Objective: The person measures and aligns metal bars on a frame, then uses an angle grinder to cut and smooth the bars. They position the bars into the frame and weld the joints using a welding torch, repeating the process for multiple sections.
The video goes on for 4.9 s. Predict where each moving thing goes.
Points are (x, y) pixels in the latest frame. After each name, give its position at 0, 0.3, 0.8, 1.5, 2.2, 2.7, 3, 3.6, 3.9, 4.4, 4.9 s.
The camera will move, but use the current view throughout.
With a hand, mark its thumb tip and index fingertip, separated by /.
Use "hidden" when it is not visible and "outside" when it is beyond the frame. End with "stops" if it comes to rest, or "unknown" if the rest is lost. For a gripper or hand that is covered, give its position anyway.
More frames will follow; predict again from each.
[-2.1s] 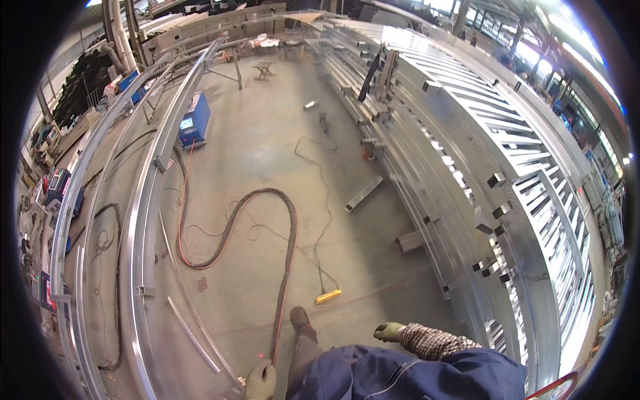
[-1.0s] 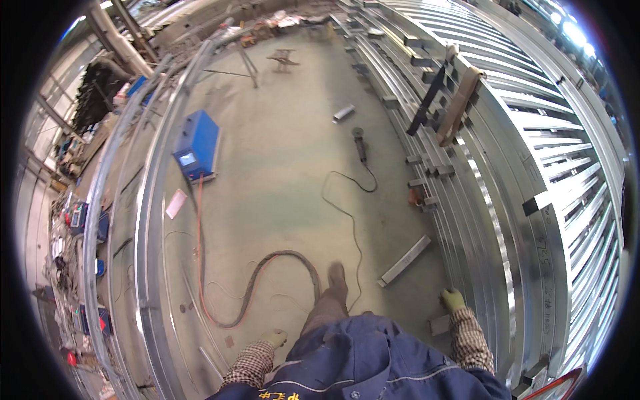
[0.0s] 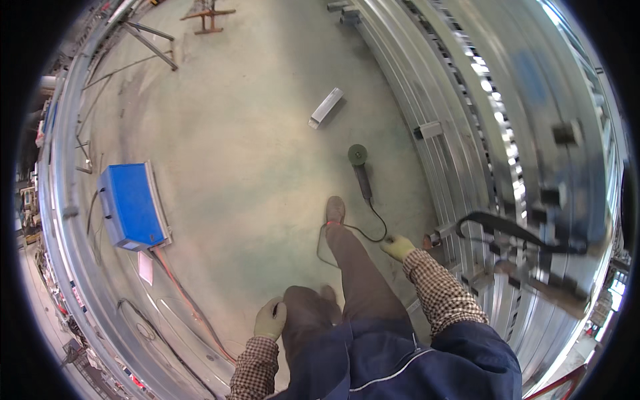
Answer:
angle grinder: (363, 179) (363, 179) (365, 183) (360, 298) outside outside outside outside outside outside outside
green cutting disc: (357, 154) (357, 154) (363, 171) (371, 330) outside outside outside outside outside outside outside
left hand: (281, 306)/(279, 301) (290, 258)/(288, 251) (284, 245)/(284, 240) (339, 299)/(375, 292) outside/(333, 397) outside outside outside outside outside outside
right hand: (381, 247)/(387, 240) (352, 174)/(365, 153) (357, 174)/(373, 165) (371, 334)/(380, 309) outside outside outside outside outside outside outside

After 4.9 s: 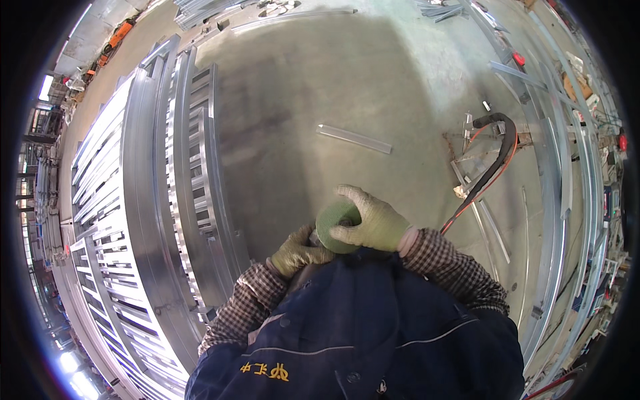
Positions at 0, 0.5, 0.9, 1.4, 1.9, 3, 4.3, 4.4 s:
angle grinder: (306, 268) (330, 144) (342, 82) (371, 57) (381, 53) (387, 36) (385, 56) (387, 58)
green cutting disc: (341, 226) (369, 118) (375, 75) (431, 7) (463, 5) outside stops
pink flap disc: hidden (479, 9) (479, 9) (479, 9) (479, 9) outside (423, 51) (425, 53)
left hand: (334, 256)/(333, 220) (355, 142)/(358, 126) (359, 85)/(359, 84) (376, 60)/(372, 58) (390, 51)/(382, 59) (394, 33)/(389, 41) (407, 51)/(416, 55) (411, 53)/(417, 57)
right hand: (343, 230)/(343, 188) (367, 118)/(370, 97) (382, 70)/(379, 79) (442, 8)/(440, 10) (472, 5)/(473, 8) outside/(448, 2) (452, 34)/(450, 46) (468, 30)/(459, 36)

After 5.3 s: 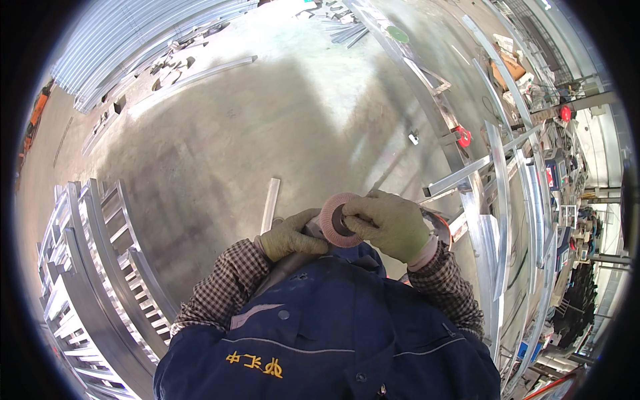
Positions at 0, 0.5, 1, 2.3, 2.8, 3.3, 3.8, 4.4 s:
angle grinder: (295, 258) (285, 256) (278, 257) (283, 248) (278, 243) (300, 235) (405, 273) (464, 332)
pink flap disc: (345, 220) (334, 219) (325, 218) (320, 228) (317, 241) (332, 242) (435, 253) (490, 330)
small metal lock nut: (347, 219) (334, 217) (324, 217) hidden hidden (330, 241) (431, 251) hidden
left hand: (327, 251)/(332, 216) (317, 252)/(324, 215) (310, 249)/(318, 214) (303, 255)/(318, 220) (296, 258)/(310, 227) (309, 253)/(324, 215) (426, 278)/(448, 260) (439, 323)/(434, 313)
right hand: (349, 221)/(349, 212) (333, 212)/(346, 214) (330, 217)/(335, 210) (318, 221)/(312, 191) (314, 216)/(312, 218) (341, 223)/(349, 203) (399, 264)/(400, 242) (478, 345)/(482, 324)

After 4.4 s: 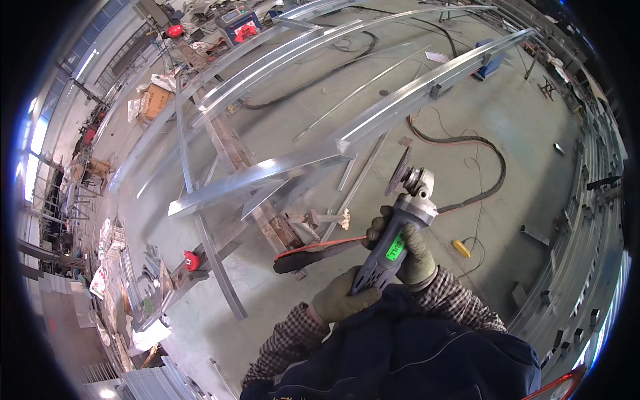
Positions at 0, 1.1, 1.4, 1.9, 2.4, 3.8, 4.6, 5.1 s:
angle grinder: (397, 238) (404, 197) (400, 204) (394, 202) (394, 204) (388, 196) (382, 177) (387, 177)
pink flap disc: (399, 171) (387, 159) (374, 170) (363, 171) (363, 174) (353, 169) (347, 151) (351, 150)
short square metal tube: (260, 174) (260, 174) (270, 183) stops
left hand: (378, 292)/(375, 275) (335, 200)/(318, 163) (309, 184)/(292, 156) (310, 185)/(297, 156) (309, 184)/(298, 155) (307, 186)/(296, 158) (313, 193)/(297, 160) (313, 190)/(300, 158)
right hand: (413, 231)/(383, 209) (403, 183)/(391, 187) (397, 196)/(387, 200) (386, 195)/(379, 204) (385, 202)/(380, 208) (374, 195)/(373, 205) (370, 173)/(368, 183) (376, 173)/(372, 179)

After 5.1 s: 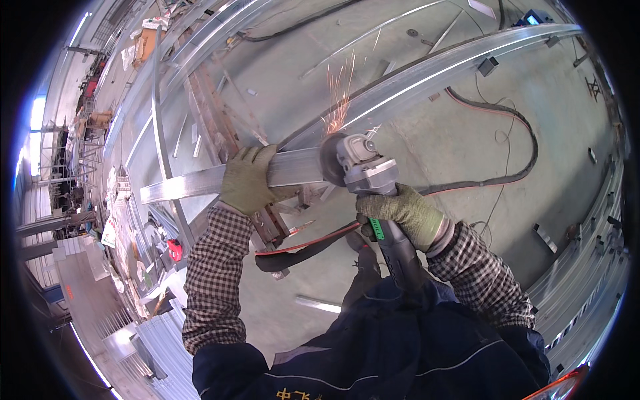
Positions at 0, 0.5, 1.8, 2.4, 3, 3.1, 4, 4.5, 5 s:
angle grinder: (382, 210) (393, 234) (454, 232) (455, 231) (462, 228) (464, 228) (465, 198) (461, 186) (461, 187)
pink flap disc: (336, 159) (351, 189) (448, 186) (449, 185) (461, 181) (464, 182) (434, 143) (420, 136) (422, 136)
short square metal tube: (240, 175) (242, 175) (284, 133) (260, 184) (296, 162) (299, 150) stops
left hand: (291, 188)/(274, 146) (285, 184)/(270, 144) (255, 188)/(233, 153) (266, 134)/(241, 116) (296, 180)/(284, 135) (298, 167)/(285, 127) (295, 170)/(276, 131) stops
right hand: (365, 206)/(362, 204) (377, 235)/(374, 237) (458, 216)/(447, 214) (459, 215)/(448, 213) (468, 212)/(456, 210) (469, 213)/(456, 210) (463, 185)/(445, 184) (450, 174)/(439, 177) (454, 174)/(440, 179)

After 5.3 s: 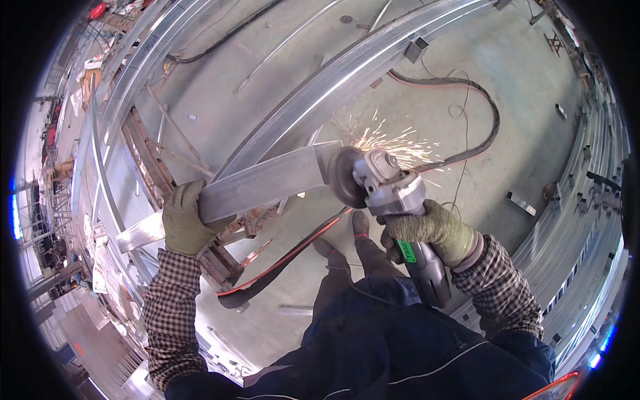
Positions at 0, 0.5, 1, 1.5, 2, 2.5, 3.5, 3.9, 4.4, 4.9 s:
angle grinder: (406, 225) (409, 240) (417, 238) (413, 233) (413, 235) (400, 233) (412, 235) (424, 242) (434, 250) (447, 226)
pink flap disc: (348, 177) (353, 194) (370, 187) (369, 181) (369, 180) (334, 184) (361, 189) (395, 190) (414, 195) (439, 163)
short square metal tube: (226, 198) (229, 195) (230, 191) (227, 190) (227, 190) (223, 193) (227, 186) (216, 177) (228, 161) (216, 181)
left hand: (226, 216)/(201, 181) (226, 214)/(200, 180) (224, 212)/(201, 178) (225, 211)/(202, 176) (226, 210)/(203, 179) (233, 210)/(206, 178) (229, 211)/(204, 178) (240, 189)/(207, 162) (263, 165)/(222, 131) (238, 189)/(191, 159)
right hand: (392, 224)/(383, 221) (395, 249)/(385, 240) (401, 239)/(395, 236) (398, 229)/(392, 226) (400, 228)/(391, 222) (382, 241)/(376, 236) (400, 236)/(393, 235) (415, 230)/(409, 227) (429, 238)/(421, 232) (451, 212)/(435, 202)

